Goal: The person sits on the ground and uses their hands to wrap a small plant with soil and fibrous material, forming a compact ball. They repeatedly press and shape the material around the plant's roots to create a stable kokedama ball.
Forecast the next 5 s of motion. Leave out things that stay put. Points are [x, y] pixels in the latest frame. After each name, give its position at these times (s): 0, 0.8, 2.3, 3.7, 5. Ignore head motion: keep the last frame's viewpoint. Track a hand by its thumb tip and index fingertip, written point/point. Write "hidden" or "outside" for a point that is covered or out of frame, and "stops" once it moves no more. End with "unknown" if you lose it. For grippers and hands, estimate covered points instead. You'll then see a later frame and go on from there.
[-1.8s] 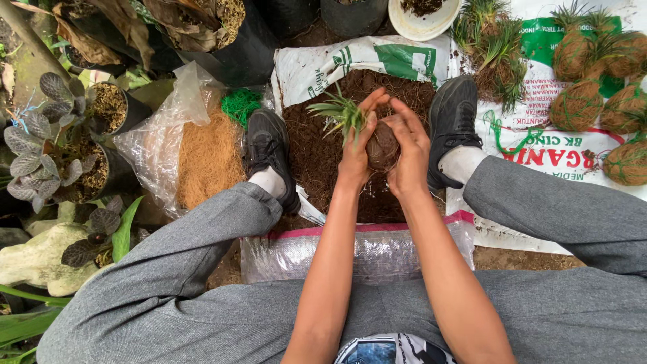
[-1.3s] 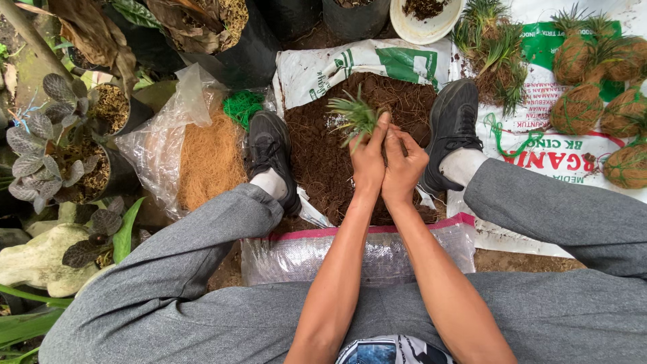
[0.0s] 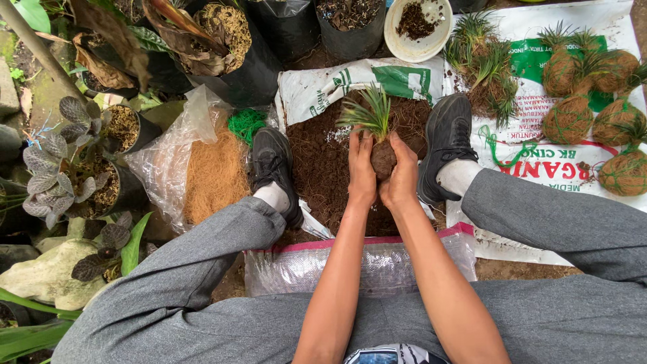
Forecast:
small spiky plant with soil root ball: [382, 150] [389, 145] [386, 145] [372, 151] [366, 157]
left hand: [364, 139]/[368, 127] [380, 139]/[380, 131] [388, 141]/[392, 117] [379, 128]/[398, 118] [373, 134]/[385, 145]
right hand: [399, 135]/[384, 133] [401, 135]/[384, 134] [405, 135]/[388, 131] [386, 138]/[387, 132] [379, 149]/[382, 143]

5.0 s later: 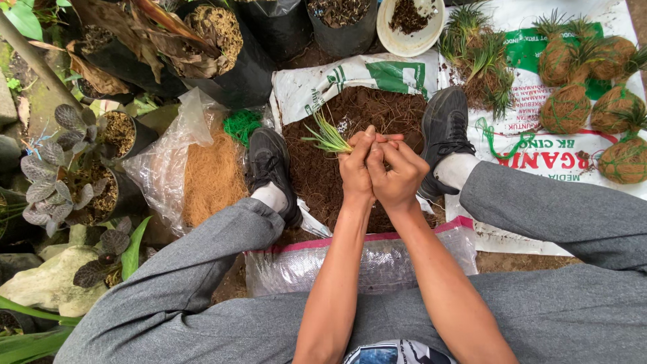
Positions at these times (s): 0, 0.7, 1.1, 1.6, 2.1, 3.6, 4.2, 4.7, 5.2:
small spiky plant with soil root ball: [364, 154] [364, 153] [367, 153] [372, 134] [379, 115] [369, 123] [376, 114] [376, 107] [371, 109]
left hand: [370, 130]/[382, 142] [356, 134]/[374, 138] [367, 132]/[380, 129] [364, 129]/[353, 113] [375, 117]/[378, 107] [355, 114]/[371, 119] [363, 103]/[374, 109] [370, 104]/[370, 98] [362, 103]/[371, 101]
right hand: [377, 145]/[379, 139] [376, 135]/[389, 111] [381, 126]/[389, 106] [383, 122]/[368, 127] [384, 110]/[372, 110] [382, 112]/[369, 114] [386, 100]/[374, 99] [385, 94]/[370, 98] [372, 100]/[362, 97]

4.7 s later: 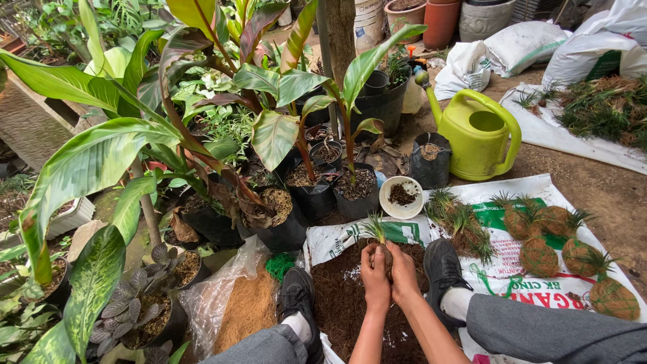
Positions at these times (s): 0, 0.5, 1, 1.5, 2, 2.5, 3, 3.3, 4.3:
small spiky plant with soil root ball: [385, 253] [381, 254] [386, 259] [381, 266] [386, 264] [381, 264] [379, 257] [384, 260] [390, 265]

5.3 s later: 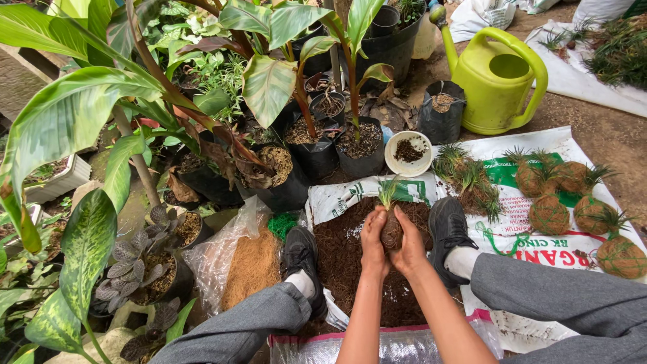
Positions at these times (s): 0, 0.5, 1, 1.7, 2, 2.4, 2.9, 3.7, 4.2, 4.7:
small spiky plant with soil root ball: [391, 225] [394, 224] [399, 225] [404, 236] [396, 230] [397, 234] [380, 251] [359, 248] [351, 255] [347, 266]
left hand: [382, 215]/[387, 209] [391, 222]/[380, 207] [406, 223]/[387, 210] [395, 228]/[392, 215] [395, 225]/[386, 218] [385, 221]/[385, 213] [371, 246]/[381, 252] [352, 239]/[361, 243] [341, 244]/[351, 248] [337, 255]/[347, 257]
right hand: [399, 211]/[389, 208] [402, 212]/[391, 213] [407, 211]/[397, 214] [404, 216]/[399, 216] [395, 214]/[389, 222] [396, 216]/[384, 221] [392, 233]/[385, 241] [372, 258]/[370, 235] [366, 271]/[361, 253] [356, 308]/[357, 265]

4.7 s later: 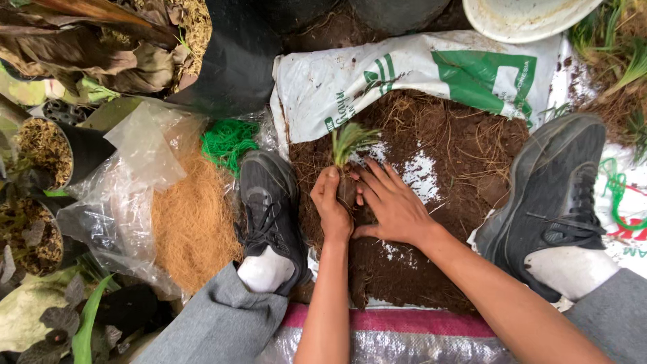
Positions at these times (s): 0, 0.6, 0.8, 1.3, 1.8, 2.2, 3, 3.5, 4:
small spiky plant with soil root ball: [346, 184] [338, 210] [341, 199] [365, 211] [409, 205] [413, 214] [417, 203] [409, 200] [423, 194]
clump of dark fibrous soil: hidden [370, 213] [389, 192] [419, 219] [434, 219] hidden hidden hidden hidden
left hand: [332, 170]/[347, 169] [321, 202]/[337, 197] [323, 190]/[339, 181] [345, 197]/[360, 181] [396, 184]/[422, 174] [403, 196]/[434, 177] [388, 186]/[428, 175] [383, 174]/[411, 164] [414, 183]/[429, 170]
right hand: [354, 233]/[360, 176] [364, 225]/[364, 212] [377, 195]/[379, 185] [430, 198]/[417, 183] [427, 206]/[424, 195] [427, 217]/[426, 196] [425, 215]/[422, 199] [459, 199]/[459, 174] [442, 199]/[449, 170]

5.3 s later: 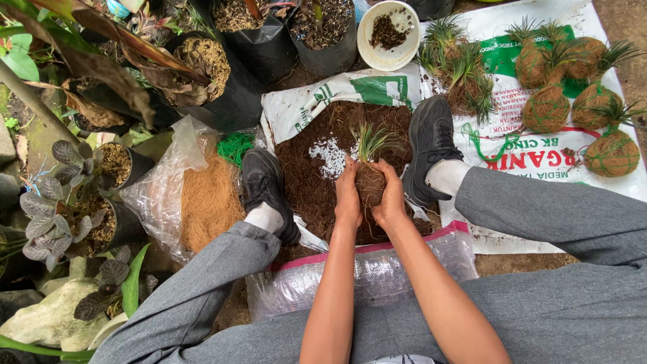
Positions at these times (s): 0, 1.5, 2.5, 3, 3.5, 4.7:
left hand: [348, 162]/[366, 163] [341, 158]/[352, 152] [345, 159]/[362, 156] [349, 159]/[360, 173] [366, 164]/[365, 161] [355, 160]/[368, 156]
right hand: [385, 163]/[371, 164] [383, 158]/[361, 157] [380, 159]/[365, 160] [365, 170]/[359, 164] [380, 164]/[368, 163] [372, 166]/[370, 157]

